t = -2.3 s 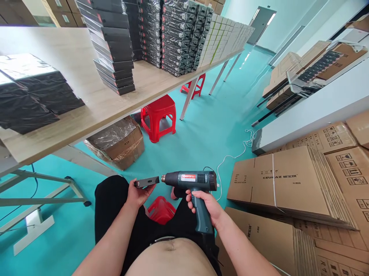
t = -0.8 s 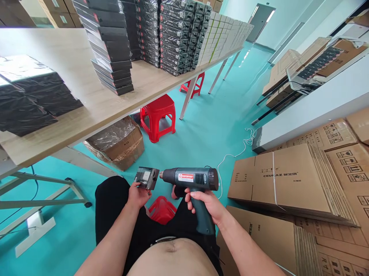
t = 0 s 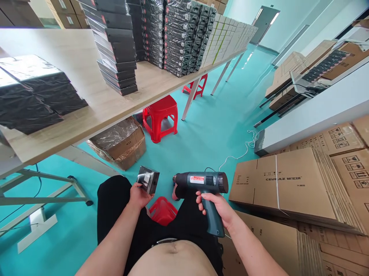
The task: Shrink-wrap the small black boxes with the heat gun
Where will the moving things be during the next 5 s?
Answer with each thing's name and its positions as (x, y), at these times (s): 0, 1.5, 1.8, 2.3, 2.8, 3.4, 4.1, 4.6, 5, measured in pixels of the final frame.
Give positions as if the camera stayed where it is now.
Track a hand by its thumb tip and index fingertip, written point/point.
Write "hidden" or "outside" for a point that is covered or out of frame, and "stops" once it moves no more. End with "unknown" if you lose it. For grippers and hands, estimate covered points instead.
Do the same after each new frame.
dark teal heat gun: (205, 184) (200, 188) (208, 189) (206, 189) (188, 194) (190, 176) (193, 172) (200, 185) (194, 190)
small black box in film: (148, 180) (158, 185) (161, 184) (150, 194) (150, 187) (153, 191) (154, 189) (151, 185) (150, 185)
left hand: (143, 185)/(145, 182) (152, 188)/(156, 181) (154, 188)/(156, 180) (150, 182)/(155, 182) (144, 178)/(155, 178) (148, 179)/(157, 181) (148, 179)/(157, 180) (144, 176)/(151, 179) (143, 177)/(150, 181)
right hand: (203, 194)/(198, 193) (197, 201)/(192, 199) (204, 200)/(200, 198) (208, 203)/(199, 201) (194, 210)/(189, 207) (188, 189)/(184, 188) (188, 185)/(184, 184) (198, 199)/(193, 198) (193, 205)/(188, 203)

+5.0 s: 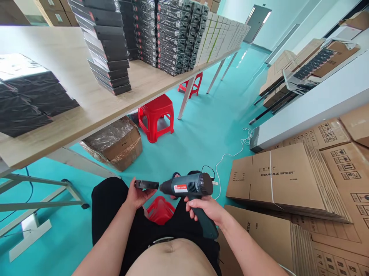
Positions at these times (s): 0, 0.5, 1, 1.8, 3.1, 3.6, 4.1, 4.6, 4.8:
dark teal heat gun: (190, 188) (197, 192) (193, 183) (196, 171) (198, 171) (213, 184) (197, 185) (193, 184) (203, 175)
small black box in film: (147, 185) (141, 185) (147, 183) (154, 186) (170, 194) (155, 183) (149, 185) stops
left hand: (139, 177)/(146, 181) (133, 176)/(143, 181) (143, 180)/(145, 179) (149, 186)/(151, 186) (165, 192)/(169, 192) (150, 183)/(151, 183) (146, 185)/(147, 185) (146, 185)/(148, 186) (146, 187)/(148, 189)
right hand: (189, 203)/(185, 201) (197, 206)/(191, 204) (190, 196)/(185, 194) (188, 181)/(187, 178) (191, 179)/(189, 176) (210, 197)/(204, 196) (197, 200)/(192, 198) (191, 197)/(188, 195) (197, 186)/(195, 185)

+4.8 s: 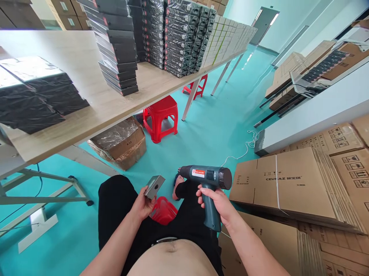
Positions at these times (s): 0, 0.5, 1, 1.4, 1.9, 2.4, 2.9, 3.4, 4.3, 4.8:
dark teal heat gun: (208, 177) (192, 174) (198, 171) (210, 173) (229, 190) (199, 216) (204, 197) (193, 208) (202, 185) hidden
small black box in film: (154, 186) (169, 195) (175, 198) (170, 191) (148, 175) (138, 190) (139, 181) (138, 182) (108, 193) (113, 89)
left hand: (150, 187)/(151, 189) (165, 191)/(170, 193) (170, 193)/(178, 196) (165, 187)/(170, 187) (142, 177)/(145, 169) (140, 178)/(147, 176) (131, 180)/(133, 180) (132, 177)/(136, 176) (107, 181)/(119, 167) (105, 100)/(122, 85)
right hand: (201, 187)/(198, 187) (181, 188)/(181, 182) (189, 184)/(187, 179) (202, 184)/(200, 179) (231, 207)/(222, 205) (217, 241)/(203, 234) (209, 217)/(200, 214) (201, 230)/(191, 224) (202, 196)/(198, 196) unknown

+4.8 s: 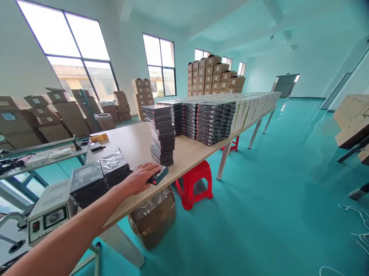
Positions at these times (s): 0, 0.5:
small black box in film: (157, 175) (152, 165)
left hand: (150, 184)/(164, 171) (155, 177)/(152, 166)

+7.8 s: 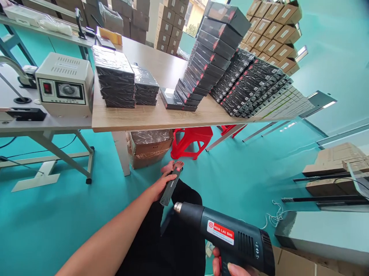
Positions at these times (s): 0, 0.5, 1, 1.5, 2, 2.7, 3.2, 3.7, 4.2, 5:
dark teal heat gun: hidden hidden (208, 211) (198, 204) (203, 199) (223, 211) (201, 211) (195, 219) (219, 193) (204, 218)
left hand: (174, 175)/(175, 173) (173, 184)/(165, 174) (165, 179)/(169, 180) (160, 179)/(169, 183) (161, 179)/(171, 183) (166, 181)/(177, 189) (168, 183)/(176, 191) (166, 182)/(174, 189) stops

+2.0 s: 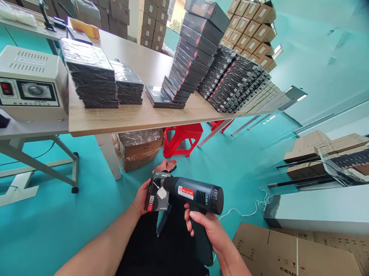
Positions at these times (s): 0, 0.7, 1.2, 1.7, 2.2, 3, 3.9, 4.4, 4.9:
dark teal heat gun: (195, 195) (215, 204) (194, 207) (188, 216) (210, 187) (197, 213) (202, 209) (193, 209) (197, 195)
left hand: (153, 180)/(163, 183) (158, 182)/(169, 188) (160, 184)/(169, 190) (158, 183)/(167, 189) (157, 183)/(166, 189) (156, 182)/(164, 188) (156, 181)/(166, 186) (158, 183)/(166, 189) (160, 184)/(169, 190)
right hand: (193, 213)/(186, 208) (216, 218)/(207, 213) (196, 226)/(188, 219) (192, 240)/(187, 238) (208, 198)/(202, 195) (201, 231)/(194, 226) (200, 230)/(193, 225) (194, 229)/(187, 220) (195, 213)/(188, 207)

